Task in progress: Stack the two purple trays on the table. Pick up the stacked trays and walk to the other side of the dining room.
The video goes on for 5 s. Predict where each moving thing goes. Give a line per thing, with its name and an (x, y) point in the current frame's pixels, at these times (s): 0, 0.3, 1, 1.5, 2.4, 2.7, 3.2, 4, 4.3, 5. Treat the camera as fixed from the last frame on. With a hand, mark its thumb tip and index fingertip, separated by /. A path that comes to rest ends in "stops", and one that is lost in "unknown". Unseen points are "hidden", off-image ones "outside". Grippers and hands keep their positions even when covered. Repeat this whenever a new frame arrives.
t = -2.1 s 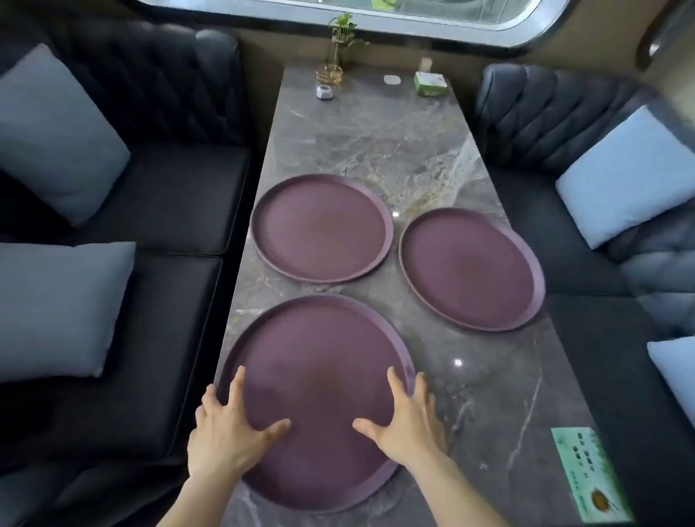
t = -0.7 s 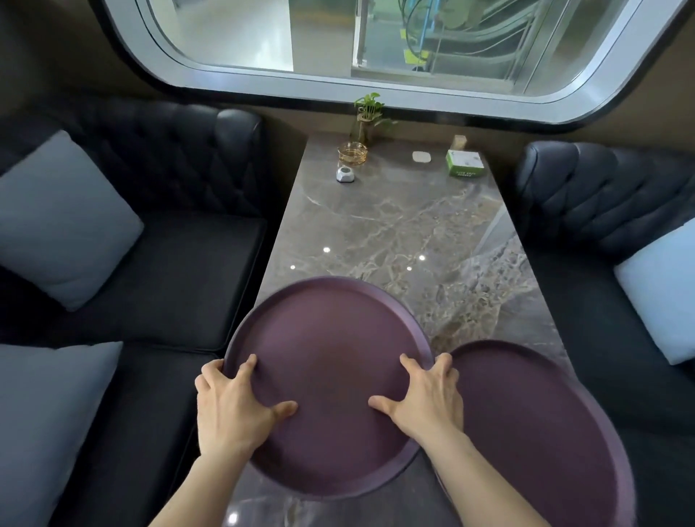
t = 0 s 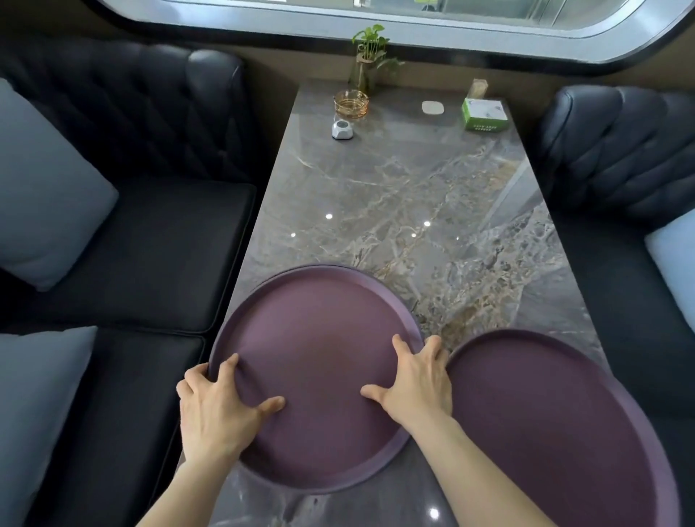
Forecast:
round purple tray: (317, 377) (317, 374) (315, 381) (318, 433) outside (587, 508) (562, 473) (551, 460) (546, 459) (552, 460)
left hand: (286, 397)/(233, 354) (285, 393)/(235, 355) (283, 406)/(233, 361) (273, 469)/(212, 391) outside/(516, 461) (563, 526)/(500, 449) (530, 494)/(472, 437) (500, 447)/(460, 403) (500, 443)/(457, 403) (554, 480)/(512, 412)
right hand: (357, 388)/(397, 334) (358, 383)/(398, 336) (360, 395)/(398, 348) (377, 458)/(429, 392) outside (650, 521)/(683, 479) (624, 472)/(655, 434) (625, 470)/(677, 457) (624, 465)/(665, 449) (565, 473)/(578, 424)

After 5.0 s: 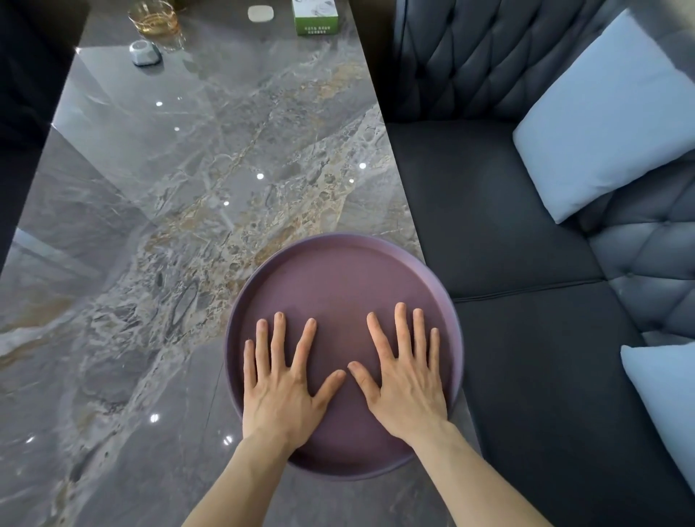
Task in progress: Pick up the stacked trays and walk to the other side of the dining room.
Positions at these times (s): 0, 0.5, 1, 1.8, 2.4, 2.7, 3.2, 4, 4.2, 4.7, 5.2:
round purple tray: (344, 354) (341, 356) (343, 363) outside hidden hidden hidden hidden hidden hidden hidden
left hand: (340, 371)/(308, 319) (268, 341)/(216, 311) (284, 369)/(212, 325) outside unknown
right hand: (355, 362)/(377, 316) (399, 340)/(454, 294) (405, 344)/(461, 289) outside unknown

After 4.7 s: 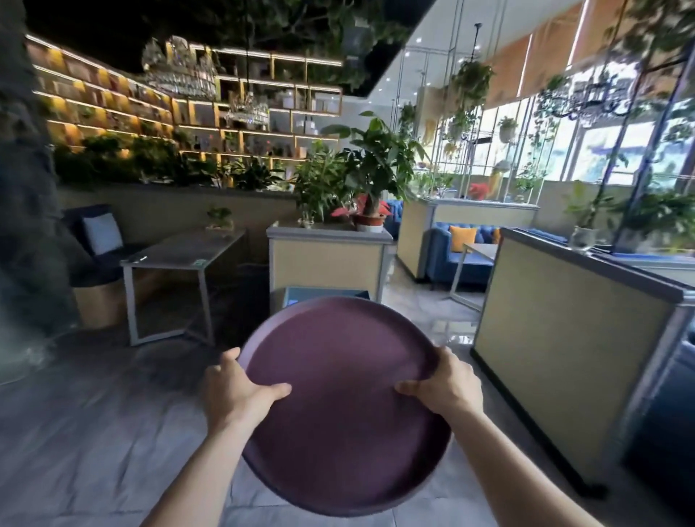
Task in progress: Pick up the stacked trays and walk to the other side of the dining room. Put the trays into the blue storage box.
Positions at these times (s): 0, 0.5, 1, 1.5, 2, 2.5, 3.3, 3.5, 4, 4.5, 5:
round purple tray: (344, 404) (374, 380) (356, 351) (333, 306) (329, 294) (338, 290) (330, 304) stops
left hand: (291, 386)/(237, 352) (326, 366)/(276, 338) (320, 342)/(279, 322) (312, 298)/(280, 280) (316, 287)/(294, 272) (327, 287)/(310, 279) (320, 305)/(306, 299) (319, 309)/(305, 302) (320, 313)/(305, 308) (319, 315)/(306, 310) (331, 316)/(320, 304)
right hand: (393, 384)/(430, 359) (415, 361)/(444, 343) (386, 336)/(411, 326) (351, 297)/(377, 286) (343, 287)/(362, 280) (350, 286)/(363, 283) (341, 304)/(353, 300) (340, 307)/(352, 304) (342, 309)/(354, 308) (344, 309)/(354, 308) (333, 316)/(346, 305)

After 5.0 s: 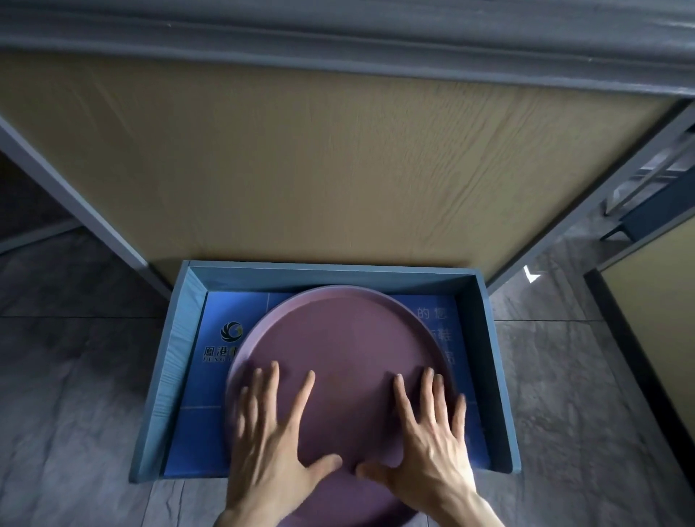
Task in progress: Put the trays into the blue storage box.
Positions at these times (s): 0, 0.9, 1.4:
left hand: (344, 465)/(305, 372) (360, 526)/(332, 398) outside/(328, 402)
right hand: (354, 465)/(403, 367) outside/(377, 406) outside/(379, 407)

